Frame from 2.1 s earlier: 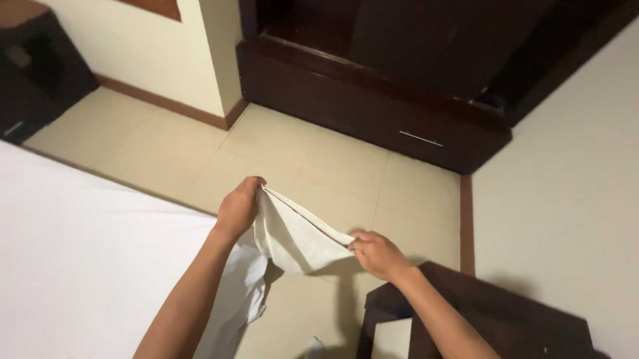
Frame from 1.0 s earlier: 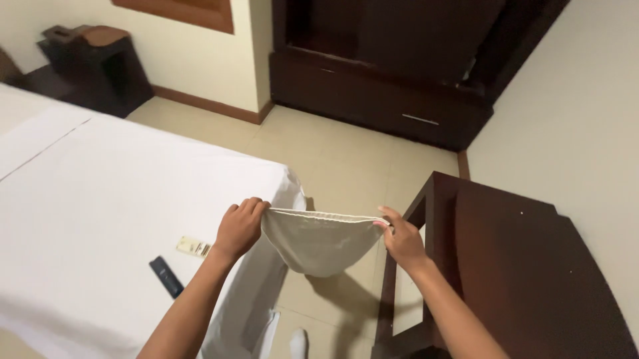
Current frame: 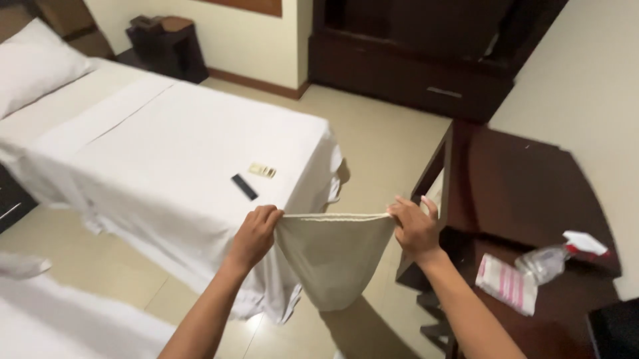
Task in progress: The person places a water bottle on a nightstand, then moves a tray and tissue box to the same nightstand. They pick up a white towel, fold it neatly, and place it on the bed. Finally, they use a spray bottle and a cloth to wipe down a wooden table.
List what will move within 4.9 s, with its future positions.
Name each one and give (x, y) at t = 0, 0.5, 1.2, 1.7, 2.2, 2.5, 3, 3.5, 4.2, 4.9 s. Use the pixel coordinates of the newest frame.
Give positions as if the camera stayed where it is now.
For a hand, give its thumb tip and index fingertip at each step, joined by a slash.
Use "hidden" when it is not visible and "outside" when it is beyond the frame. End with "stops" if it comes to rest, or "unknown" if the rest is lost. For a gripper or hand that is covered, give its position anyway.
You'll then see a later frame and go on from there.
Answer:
white towel: (332, 256) (300, 315) outside outside outside outside outside outside outside outside
left hand: (271, 223)/(281, 211) (232, 299)/(228, 295) outside outside outside outside outside outside outside outside
right hand: (400, 210)/(392, 211) (351, 241)/(349, 244) (221, 292)/(220, 296) outside outside outside outside outside outside outside

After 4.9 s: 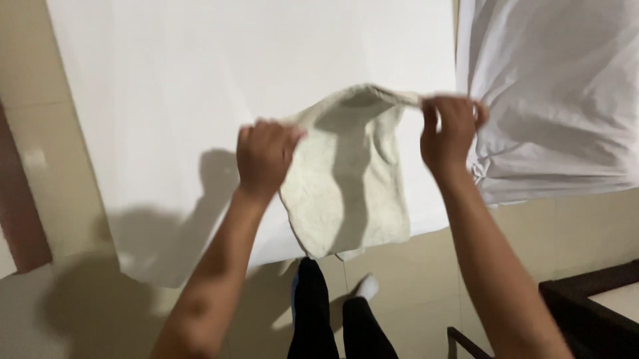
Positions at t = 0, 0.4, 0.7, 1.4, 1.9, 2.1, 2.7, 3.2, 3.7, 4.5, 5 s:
white towel: (346, 175) (334, 195) (338, 189) (349, 205) (351, 215) (359, 225) (365, 198) (357, 207) (384, 235) (363, 231) (371, 239)
left hand: (304, 134)/(292, 137) (308, 241)/(300, 231) (305, 162)/(292, 137) (314, 236)/(315, 224) (325, 212)/(315, 184) (330, 234)/(327, 216) (327, 195)/(328, 176) (337, 219)/(332, 205) (352, 244)/(348, 228) (345, 275)/(346, 263) (343, 250)/(337, 227)
right hand: (427, 108)/(424, 105) (390, 229)/(390, 218) (366, 150)/(370, 125) (407, 212)/(395, 204) (384, 209)/(381, 170) (400, 231)/(396, 205) (413, 166)/(403, 153) (397, 215)/(399, 189) (421, 231)/(416, 215) (392, 263)/(393, 243) (402, 240)/(385, 203)

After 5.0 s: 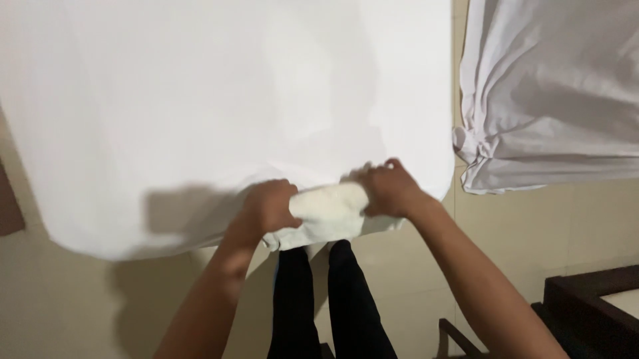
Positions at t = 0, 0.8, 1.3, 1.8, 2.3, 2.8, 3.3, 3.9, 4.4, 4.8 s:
white towel: (329, 212) (333, 200) (329, 207) (320, 210) (312, 211) (313, 211) (326, 219) (326, 139) (326, 113) (321, 123)
left hand: (296, 223)/(292, 197) (295, 245)/(305, 231) (302, 211)/(292, 186) (260, 211)/(264, 187) (258, 212)/(253, 199) (254, 203)/(252, 197) (296, 227)/(288, 202) (274, 151)/(286, 142) (274, 113)/(280, 78) (273, 160)/(283, 154)
right hand: (364, 215)/(349, 170) (372, 241)/(369, 216) (359, 215)/(365, 184) (346, 197)/(355, 166) (348, 196)/(356, 167) (348, 195)/(357, 166) (363, 226)/(361, 196) (380, 150)/(366, 132) (375, 108)/(375, 73) (362, 153)/(360, 147)

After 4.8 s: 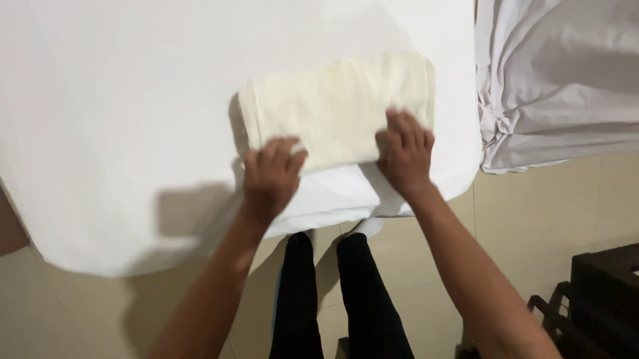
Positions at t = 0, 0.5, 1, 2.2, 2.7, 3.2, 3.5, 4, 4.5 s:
white towel: (337, 113) (339, 117) (336, 114) (432, 187) outside outside outside outside outside
left hand: (288, 158)/(299, 151) (298, 111)/(298, 84) (331, 191)/(338, 140) (362, 197)/(402, 169) outside outside outside outside outside
right hand: (383, 142)/(382, 136) (351, 158)/(364, 94) (350, 160)/(364, 96) (450, 225)/(475, 185) outside outside outside outside outside

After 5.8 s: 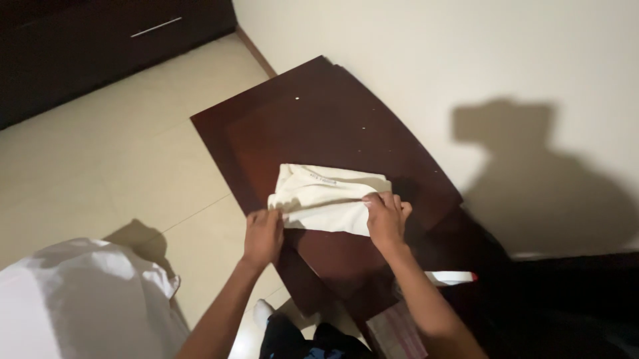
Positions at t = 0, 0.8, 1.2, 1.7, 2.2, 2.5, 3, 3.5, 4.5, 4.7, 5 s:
white towel: (327, 201) (329, 199) (328, 193) (329, 197) (329, 191) (326, 191) (332, 201) (326, 222) (324, 187) stops
left hand: (282, 221)/(280, 215) (303, 179)/(305, 178) (296, 163)/(294, 161) (295, 190)/(291, 182) (298, 167)/(294, 165) (299, 167)/(297, 165) (321, 199)/(317, 164) (313, 214)/(310, 193) (315, 187)/(305, 162) (315, 190)/(304, 165) (315, 197)/(304, 172)
right hand: (368, 205)/(362, 201) (359, 190)/(362, 187) (363, 180)/(368, 182) (354, 195)/(356, 190) (365, 180)/(361, 180) (358, 173)/(358, 174) (351, 186)/(355, 178) (342, 220)/(347, 192) (330, 186)/(338, 164) (329, 187)/(338, 165) (335, 188)/(339, 165)

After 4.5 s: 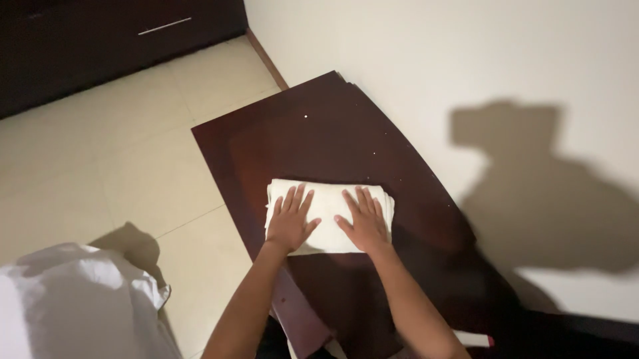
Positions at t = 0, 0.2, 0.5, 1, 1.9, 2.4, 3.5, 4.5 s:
white towel: (329, 216) (328, 214) (328, 212) (329, 212) (330, 212) (322, 214) outside outside
left hand: (319, 217)/(311, 189) (319, 220)/(309, 190) (318, 226)/(308, 197) (319, 201)/(307, 179) (309, 232)/(324, 206) (309, 245)/(314, 209) outside outside
right hand: (335, 216)/(345, 192) (334, 217)/(345, 192) (340, 218)/(347, 193) (341, 220)/(348, 199) (327, 235)/(346, 196) (350, 235)/(338, 209) (26, 157)/outside outside

